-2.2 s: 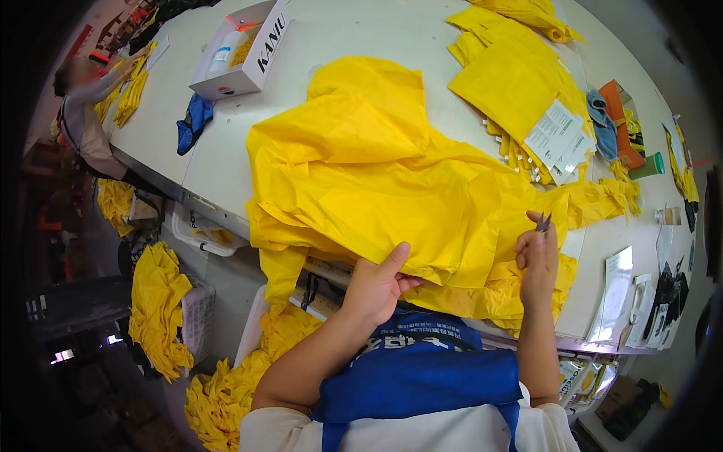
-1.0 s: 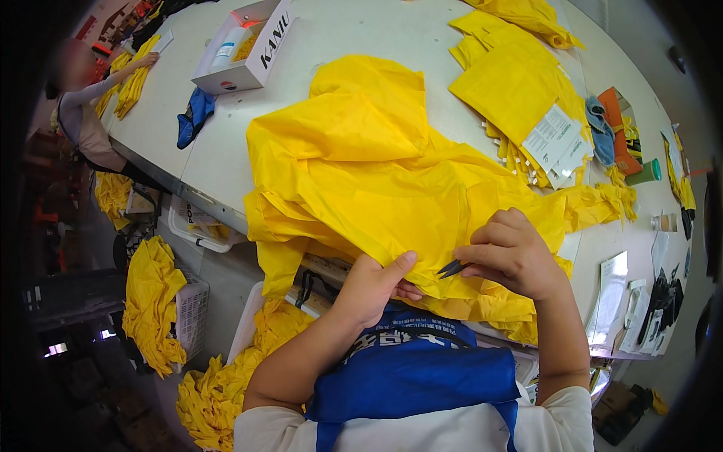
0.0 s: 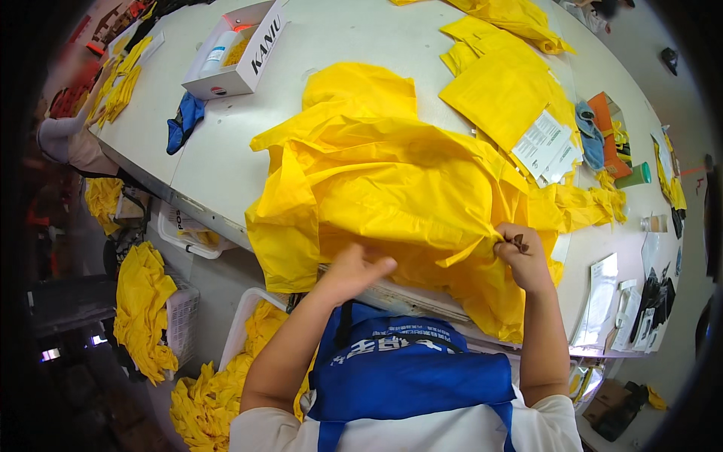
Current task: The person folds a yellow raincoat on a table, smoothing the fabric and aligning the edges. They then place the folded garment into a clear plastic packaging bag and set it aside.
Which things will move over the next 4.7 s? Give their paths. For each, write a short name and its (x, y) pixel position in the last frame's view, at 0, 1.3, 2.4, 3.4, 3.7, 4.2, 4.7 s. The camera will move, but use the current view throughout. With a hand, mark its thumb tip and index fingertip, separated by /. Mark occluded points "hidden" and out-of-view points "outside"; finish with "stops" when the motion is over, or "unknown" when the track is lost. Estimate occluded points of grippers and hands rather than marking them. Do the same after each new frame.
yellow raincoat: (401, 192) (393, 190) (390, 186) (387, 197) (409, 191) (401, 193) (406, 173)
small thread snips: (515, 242) (470, 261) (458, 288) (544, 229) (585, 237) (577, 256) (577, 256)
left hand: (387, 257)/(383, 246) (422, 291)/(433, 291) (452, 258)/(461, 245) (415, 302)/(416, 302) (345, 242)/(316, 204) (257, 196)/(247, 192) (180, 105)/(197, 106)
right hand: (496, 246)/(492, 248) (470, 275)/(477, 260) (448, 282)/(477, 249) (527, 228)/(522, 223) (575, 245)/(577, 240) (508, 296)/(513, 283) (604, 262)/(604, 256)

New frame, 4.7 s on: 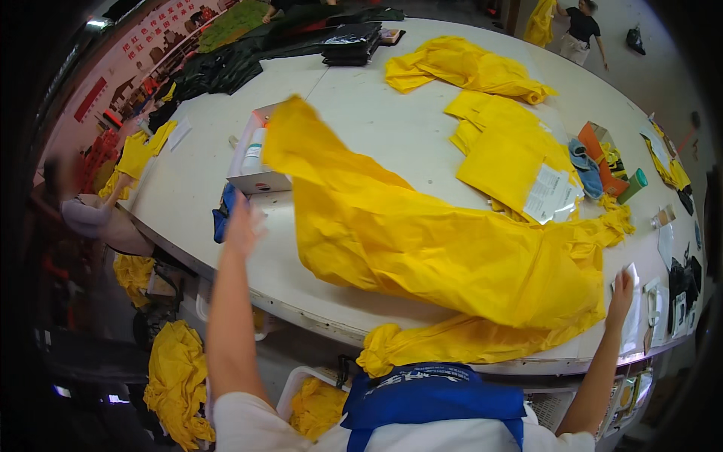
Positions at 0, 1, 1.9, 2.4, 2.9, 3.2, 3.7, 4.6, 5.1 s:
yellow raincoat: (441, 249) (440, 255) (497, 139) (495, 107) (473, 204) (473, 196) (472, 173) (448, 228) (445, 239)
white KANIU shoebox: (258, 150) (258, 150) (258, 150) (258, 150) (258, 150) (258, 150) (258, 150) (273, 148) (273, 132)
left hand: (239, 200)/(251, 201) (153, 130)/(167, 116) (71, 92)/(74, 83) (285, 14)/outside (412, 249)/(406, 221) (431, 276)/(425, 265) (247, 137)/(248, 115) (302, 203)/(281, 180) (272, 159)/(266, 157)
right hand: (619, 275)/(619, 271) (567, 308)/(557, 303) unknown

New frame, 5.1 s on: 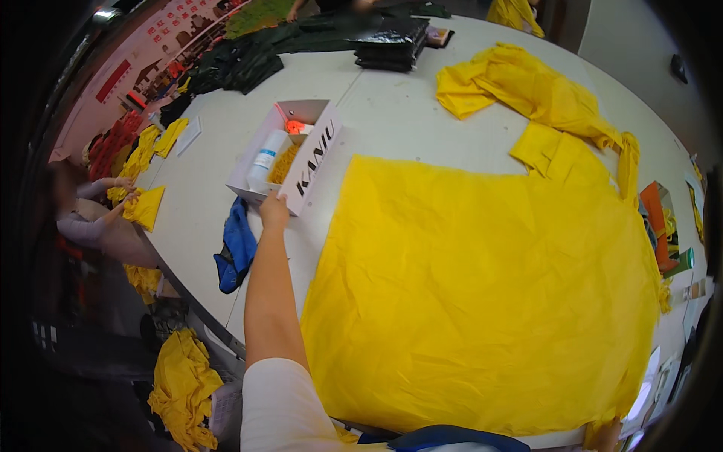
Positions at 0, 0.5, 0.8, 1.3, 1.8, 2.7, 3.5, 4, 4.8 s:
yellow raincoat: (480, 294) (471, 306) (477, 320) (511, 329) (533, 337) (568, 363) (541, 332) (539, 328) (545, 336)
left hand: (284, 196)/(277, 191) (301, 366)/(293, 366) (248, 333)/(249, 327) (354, 362)/(354, 334) (484, 401)/(499, 374) (547, 441)/(560, 427) (509, 414)/(515, 413) (514, 401)/(517, 396) (519, 391)/(523, 386)
right hand: (608, 424)/(614, 417) (613, 435)/(616, 428) (646, 419)/(652, 404) outside/(590, 436) outside (594, 449)/(589, 443) (638, 332)/(627, 329) (635, 320)/(624, 320) (654, 331)/(649, 312)

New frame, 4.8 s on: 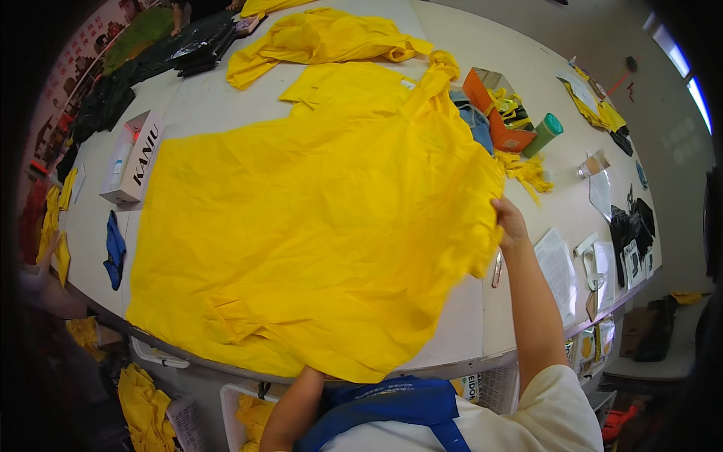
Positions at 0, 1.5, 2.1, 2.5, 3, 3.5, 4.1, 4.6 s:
yellow raincoat: (322, 237) (339, 238) (360, 241) (368, 243) (372, 250) (361, 256) (324, 258) (278, 265)
left hand: (340, 306)/(355, 302) (455, 281)/(444, 230) (449, 282)/(453, 249) (460, 271)/(456, 239) (469, 246)/(459, 217) (480, 229)/(462, 211) (232, 315)/(207, 310) (229, 298)/(229, 299)
right hand: (491, 199)/(479, 182) (478, 256)/(484, 232) (488, 254)/(485, 244) (483, 265)/(498, 247) (470, 337)/(477, 314) (505, 314)/(508, 305) (488, 314)/(483, 305) (286, 331)/(292, 307)

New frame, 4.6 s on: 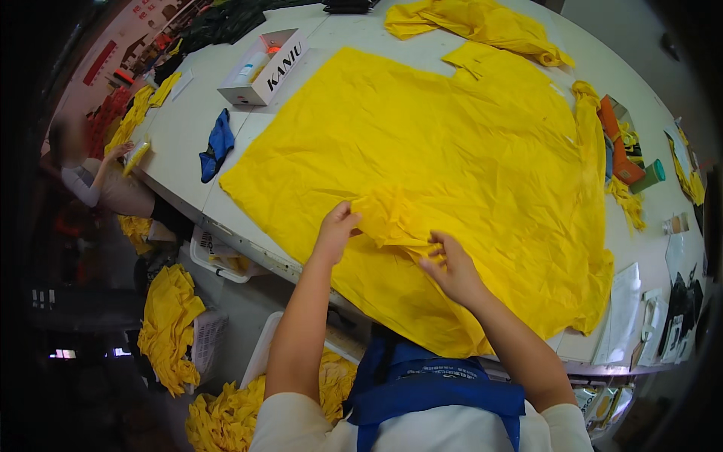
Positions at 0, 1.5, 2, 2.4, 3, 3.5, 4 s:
yellow raincoat: (435, 198) (504, 211) (541, 218) (538, 206) (513, 206) (523, 211) (483, 200)
small thread snips: (590, 277) (590, 277) (623, 279) (568, 328) (583, 315) (569, 311) (603, 322)
left hand: (362, 217)/(360, 218) (509, 281)/(515, 274) (553, 283)/(558, 279) (556, 279)/(558, 280) (541, 272)/(546, 272) (539, 275)/(544, 273) (514, 296)/(513, 258)
right hand: (426, 261)/(435, 241) (568, 294)/(574, 282) (613, 287)/(613, 279) (567, 310)/(576, 298) (568, 323)/(579, 305) (568, 312)/(578, 297) (580, 291)/(582, 279)

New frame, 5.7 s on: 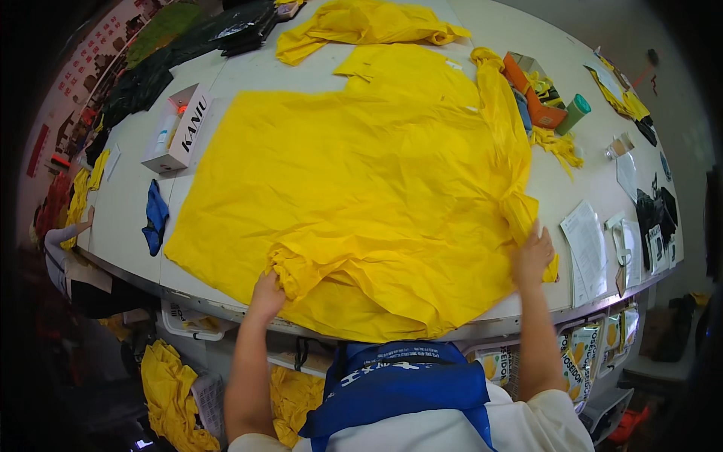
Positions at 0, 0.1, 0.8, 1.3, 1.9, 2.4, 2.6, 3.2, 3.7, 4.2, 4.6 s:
yellow raincoat: (361, 209) (372, 212) (334, 213) (323, 214) (326, 217) (337, 217) (335, 236) (359, 218) (368, 215) (349, 224) (317, 224)
left hand: (285, 287)/(283, 268) (285, 287)/(283, 270) (282, 261)/(270, 256) (257, 248)/(261, 246) (255, 264)/(245, 259) (205, 275)/(205, 272) (190, 289)/(191, 283) (362, 276)/(371, 256) (352, 304)/(351, 293) (327, 305)/(322, 289) (190, 278)/(185, 272)
right hand: (517, 246)/(541, 222) (557, 243)/(575, 229) (422, 310)/(435, 271) (456, 273)/(469, 252) (466, 277)/(481, 255) (452, 344)/(447, 334) (475, 350)/(473, 341) (477, 222)/(483, 217) (475, 228)/(483, 213) (547, 293)/(546, 268) (507, 287)/(497, 266)

